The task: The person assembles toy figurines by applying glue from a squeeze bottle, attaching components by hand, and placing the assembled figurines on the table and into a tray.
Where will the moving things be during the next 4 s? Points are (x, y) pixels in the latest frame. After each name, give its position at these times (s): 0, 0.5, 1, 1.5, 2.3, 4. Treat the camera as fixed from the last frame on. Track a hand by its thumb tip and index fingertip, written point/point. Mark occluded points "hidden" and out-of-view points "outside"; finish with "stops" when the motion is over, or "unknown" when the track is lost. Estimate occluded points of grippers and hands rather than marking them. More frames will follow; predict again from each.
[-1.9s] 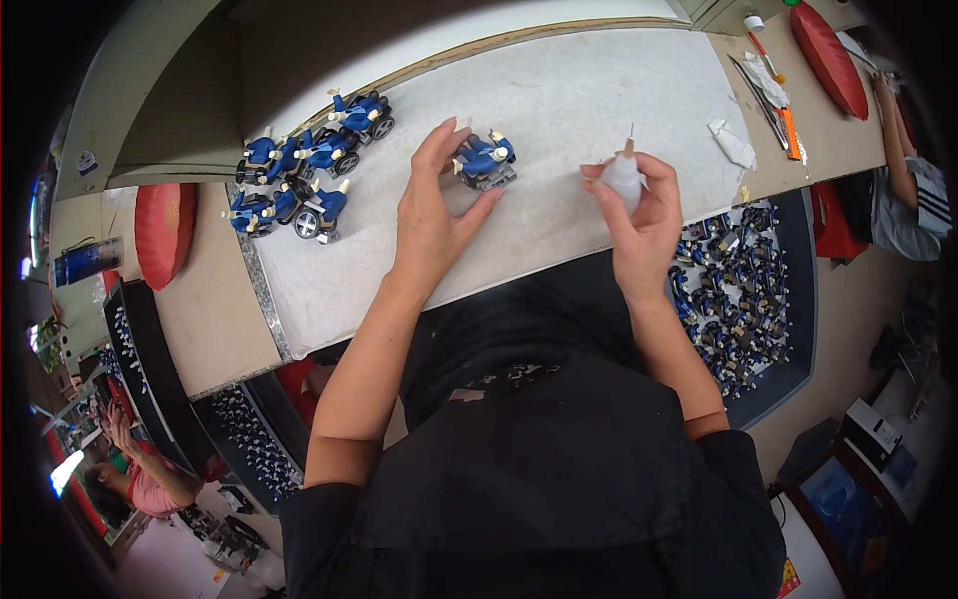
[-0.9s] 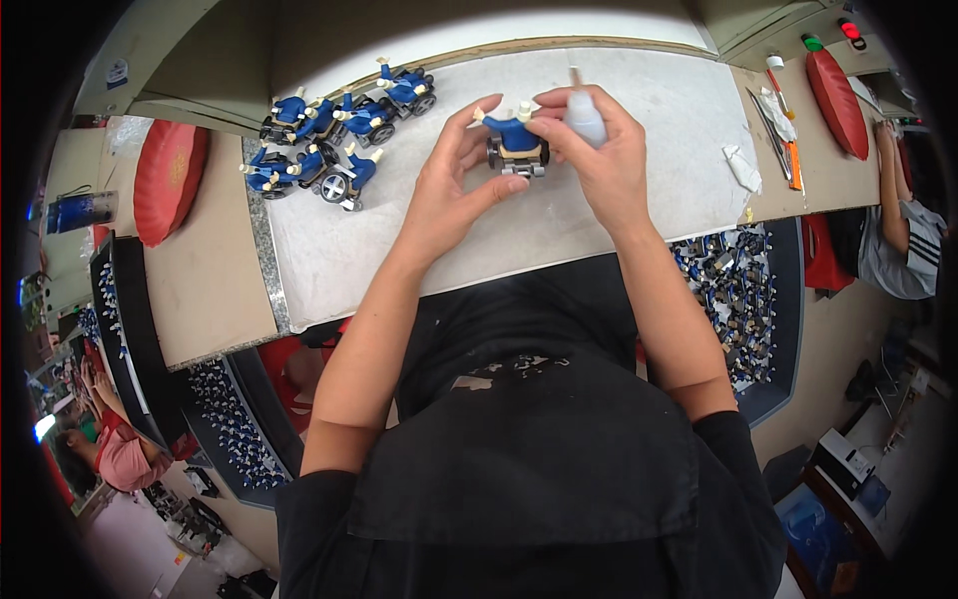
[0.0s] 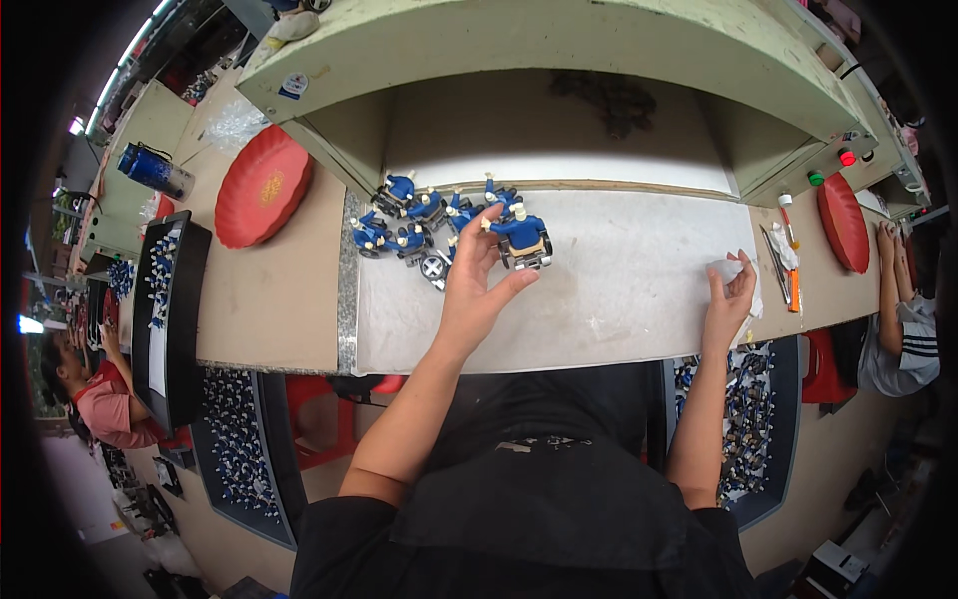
blue wheelchair figurine: (522, 240) (500, 228) (516, 258) (374, 248) (145, 347) hidden
left hand: (538, 276)/(501, 209) (515, 266)/(474, 205) (519, 297)/(488, 232) (361, 286)/(345, 247) (137, 341)/(140, 339) (269, 300)/(263, 259)
right hand: (717, 270)/(738, 254) (747, 277)/(760, 267) (526, 260)/(527, 232) (545, 263)/(541, 237) (545, 308)/(547, 301) (640, 330)/(640, 322)

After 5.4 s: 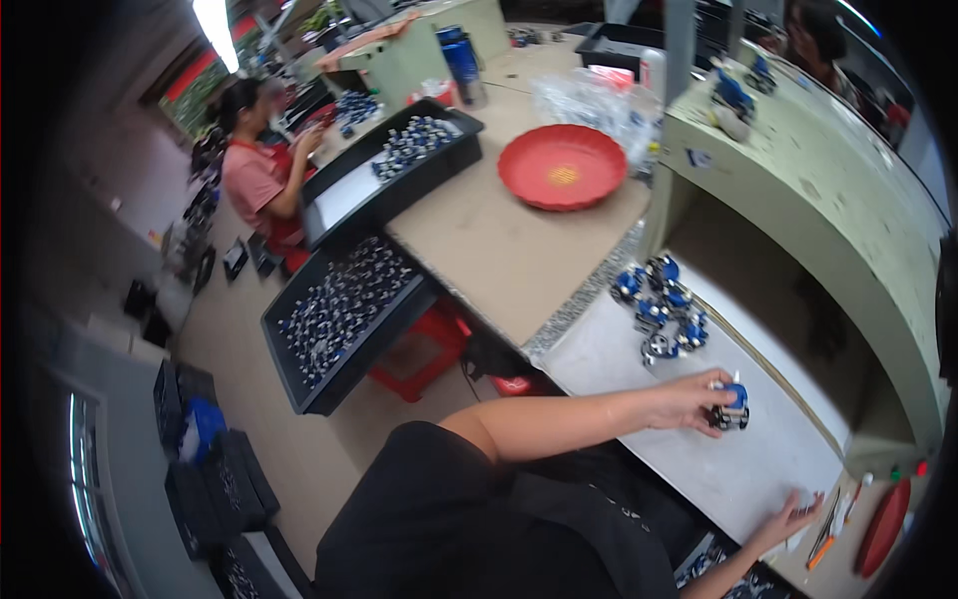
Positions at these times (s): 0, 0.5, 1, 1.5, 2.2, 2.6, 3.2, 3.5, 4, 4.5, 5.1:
blue wheelchair figurine: (729, 406) (698, 405) (689, 398) stops
translucent glue squeeze bottle: (801, 502) (806, 487) (760, 491) (752, 490) (713, 461) (707, 459) stops
left hand: (735, 395)/(735, 389) (688, 436)/(704, 393) (667, 419)/(694, 379) (668, 413)/(685, 363) stops
right hand: (802, 492)/(818, 491) (803, 481)/(818, 476) (753, 492)/(772, 484) (737, 490)/(755, 492) (689, 460)/(716, 461) (679, 457)/(706, 458) stops

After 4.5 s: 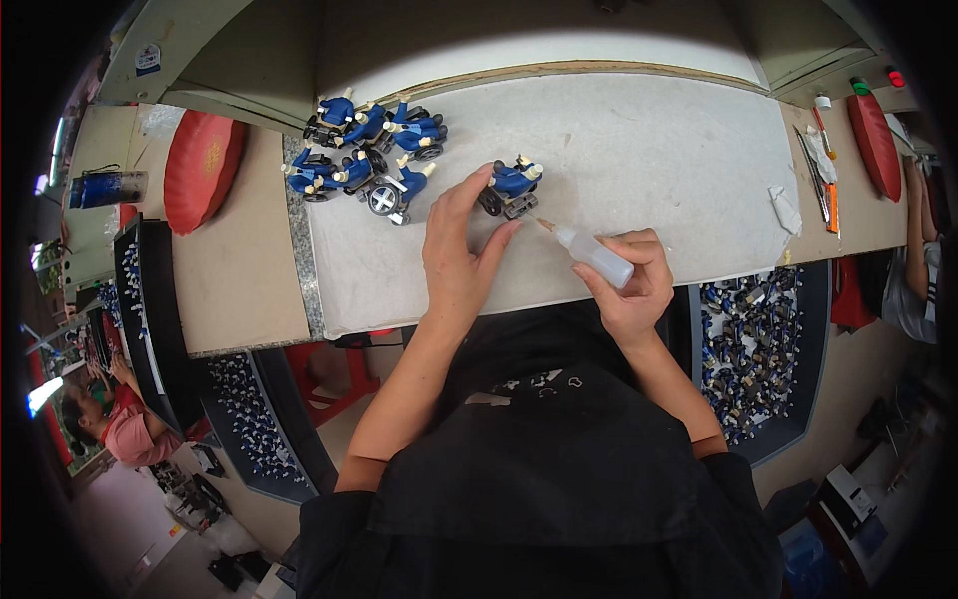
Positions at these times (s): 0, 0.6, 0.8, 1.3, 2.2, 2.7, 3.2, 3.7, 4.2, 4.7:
blue wheelchair figurine: (510, 187) (508, 187) (505, 189) (503, 192) (504, 195) (535, 201) (524, 200) (528, 196) stops
translucent glue squeeze bottle: (599, 258) (593, 258) (593, 258) (740, 177) hidden hidden (759, 155) stops
small gray plastic panel: hidden hidden hidden hidden hidden outside (622, 213) (556, 212) (536, 221) (525, 219)
left hand: (514, 226)/(484, 171) (509, 226)/(477, 170) (507, 227)/(474, 171) (510, 229)/(468, 168) (506, 239)/(475, 187) (527, 239)/(498, 187) (520, 234)/(505, 177) (528, 232)/(512, 159) stops
right hand: (572, 266)/(605, 244) (567, 268)/(600, 245) (565, 267)/(600, 246) (723, 194)/(751, 188) outside outside (625, 223)/(618, 205) (575, 215)/(568, 204) (558, 221)/(547, 215) (556, 225)/(539, 218)

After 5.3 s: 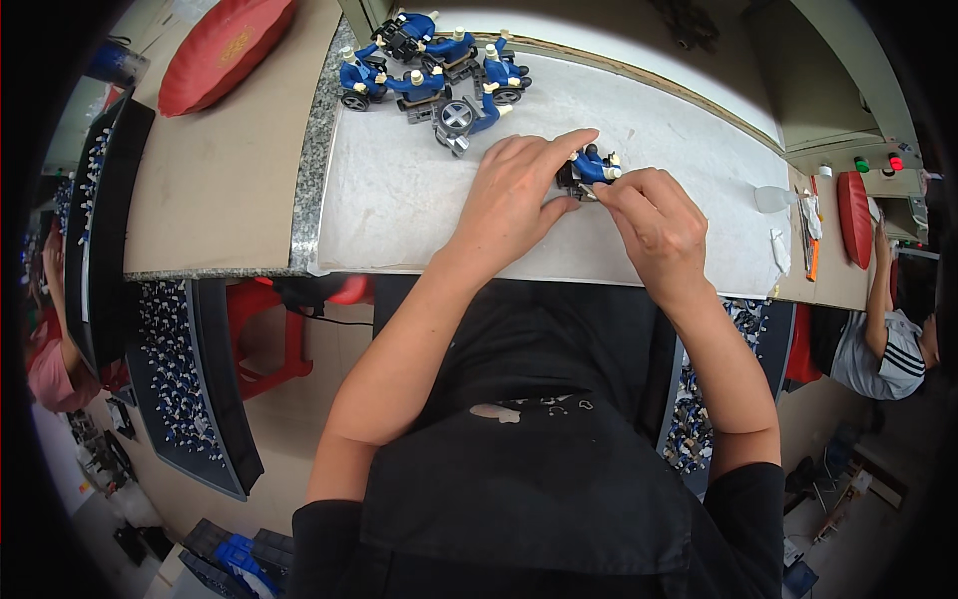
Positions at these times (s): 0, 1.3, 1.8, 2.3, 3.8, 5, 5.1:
blue wheelchair figurine: (590, 171) (619, 224) (615, 234) (603, 221) (598, 409) (587, 368) (594, 365)
small gray plastic panel: (588, 190) (621, 196) (605, 200) (610, 194) hidden hidden hidden
left hand: (571, 204)/(593, 136) (617, 198)/(614, 178) (607, 205)/(613, 197) (599, 226)/(598, 190) (587, 464)/(625, 385) (581, 423)/(608, 321) (583, 419)/(609, 319)
right hand: (612, 202)/(606, 191) (602, 252)/(639, 169) (591, 251)/(628, 176) (584, 246)/(629, 172) (609, 440)/(591, 385) (594, 403)/(571, 348) (596, 404)/(572, 348)

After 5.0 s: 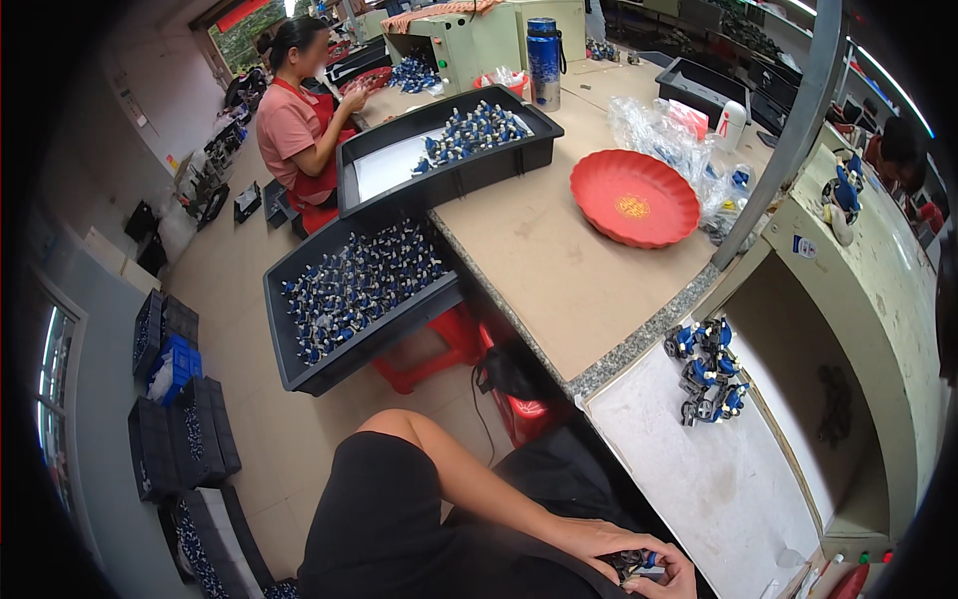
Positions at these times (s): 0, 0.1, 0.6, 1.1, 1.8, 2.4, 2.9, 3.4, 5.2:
blue wheelchair figurine: (638, 566) (643, 567) (636, 575) (631, 569) (675, 491) (681, 488) (653, 541) (759, 507) (744, 530)
left hand: (610, 588)/(670, 551) (611, 588)/(670, 551) (605, 595)/(669, 565) (610, 588)/(670, 557) (655, 518)/(697, 468) (660, 510)/(700, 454) (626, 567)/(697, 526) (448, 179)/(439, 164) (361, 144)/(362, 139)
right hand: (622, 586)/(635, 553) (623, 586)/(638, 553) (617, 596)/(631, 562) (624, 587)/(630, 561) (678, 498)/(687, 479) (683, 497)/(692, 480) (647, 555)/(672, 536) (753, 519)/(769, 509) (732, 534)/(755, 524)

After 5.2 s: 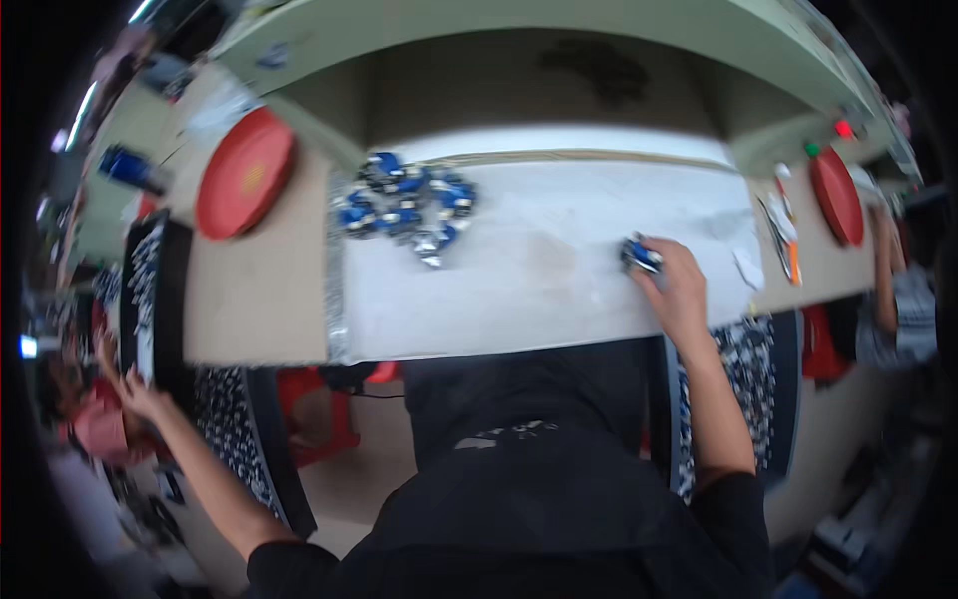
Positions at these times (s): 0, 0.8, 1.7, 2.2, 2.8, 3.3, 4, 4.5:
blue wheelchair figurine: (641, 258) (655, 269) (475, 327) (677, 207) (661, 211) (668, 253) (736, 390) (754, 446)
small gray plastic panel: hidden (668, 265) (502, 324) hidden hidden hidden hidden hidden
left hand: (127, 386)/(123, 382) (205, 339)/(186, 322) (455, 367)/(452, 302) (151, 381)/(146, 369) (353, 353)/(347, 333) (390, 360)/(385, 338) (427, 343)/(427, 319) (405, 307)/(406, 287)
right hand: (634, 271)/(643, 242) (643, 288)/(651, 262) (491, 336)/(493, 309) (677, 216)/(685, 197) (649, 220)/(661, 203) (660, 261)/(674, 245) (752, 352)/(751, 339) (758, 431)/(758, 433)

